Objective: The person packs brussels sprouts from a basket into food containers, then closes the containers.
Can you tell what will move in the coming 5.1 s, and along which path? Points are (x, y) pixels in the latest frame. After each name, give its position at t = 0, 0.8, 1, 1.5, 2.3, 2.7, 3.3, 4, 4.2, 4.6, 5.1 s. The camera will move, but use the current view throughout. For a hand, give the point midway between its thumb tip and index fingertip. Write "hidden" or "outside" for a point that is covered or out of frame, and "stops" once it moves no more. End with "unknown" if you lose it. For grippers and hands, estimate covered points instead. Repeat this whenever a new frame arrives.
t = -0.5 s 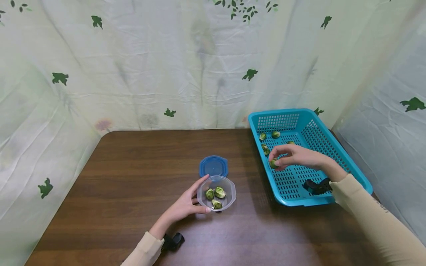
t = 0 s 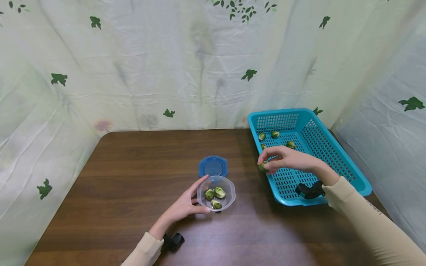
green brussels sprout: (264, 167) (245, 176) (240, 179) (229, 188) (225, 201) stops
right hand: (256, 166) (236, 176) (231, 179) (222, 188) (217, 193) (219, 189) (228, 176) (245, 161) (249, 157) (257, 151) (262, 147)

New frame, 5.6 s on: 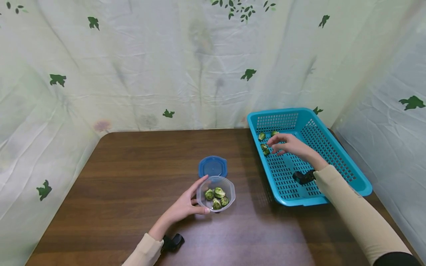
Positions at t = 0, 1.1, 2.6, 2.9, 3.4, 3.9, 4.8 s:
green brussels sprout: (266, 152) (267, 153) (268, 148) (270, 146) (271, 148) (264, 150) (242, 166)
right hand: (264, 146) (261, 148) (262, 145) (265, 144) (265, 145) (258, 148) (236, 164)

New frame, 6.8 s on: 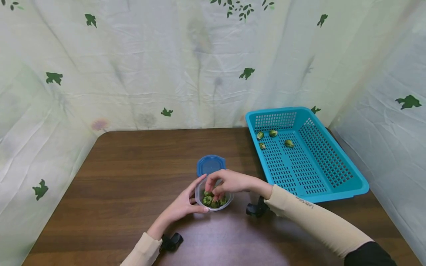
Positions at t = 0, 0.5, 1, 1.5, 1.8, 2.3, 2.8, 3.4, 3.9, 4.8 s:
right hand: (205, 191) (216, 176) (230, 165) (244, 155) (253, 151) (265, 142) (273, 138) (280, 136) (282, 136) (283, 142)

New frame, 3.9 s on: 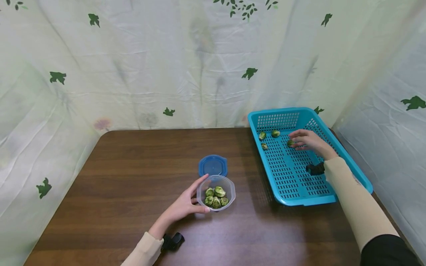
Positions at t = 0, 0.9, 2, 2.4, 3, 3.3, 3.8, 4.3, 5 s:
pale green brussels sprout: (292, 143) (291, 144) (290, 142) (291, 141) (286, 140) (284, 141) (279, 144) (268, 148) (252, 159)
right hand: (284, 137) (286, 142) (283, 141) (283, 139) (279, 138) (277, 139) (272, 142) (262, 146) (244, 155)

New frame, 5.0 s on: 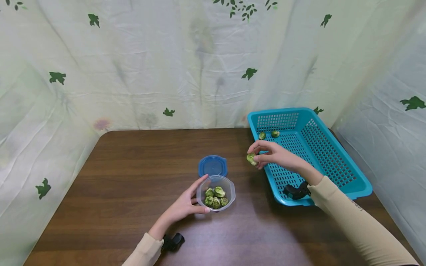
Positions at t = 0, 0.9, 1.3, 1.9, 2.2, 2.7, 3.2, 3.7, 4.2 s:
pale green brussels sprout: (252, 159) (235, 172) (225, 182) (219, 190) (218, 195) stops
right hand: (244, 155) (227, 170) (217, 180) (211, 187) (213, 188) (217, 180) (229, 164) (240, 152) (250, 143)

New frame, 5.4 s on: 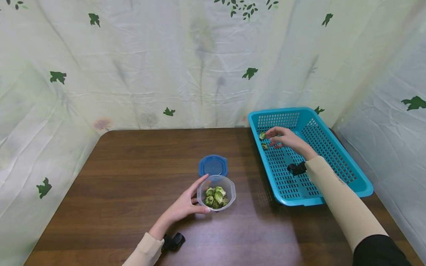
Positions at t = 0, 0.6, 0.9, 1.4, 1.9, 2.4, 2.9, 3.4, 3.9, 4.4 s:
small green brussels sprout: (265, 146) (265, 146) (265, 146) (265, 147) (267, 145) (270, 141) (270, 139) (268, 143) (260, 146) (247, 157)
right hand: (262, 136) (260, 141) (258, 143) (258, 145) (261, 143) (263, 139) (264, 138) (261, 142) (252, 146) (239, 157)

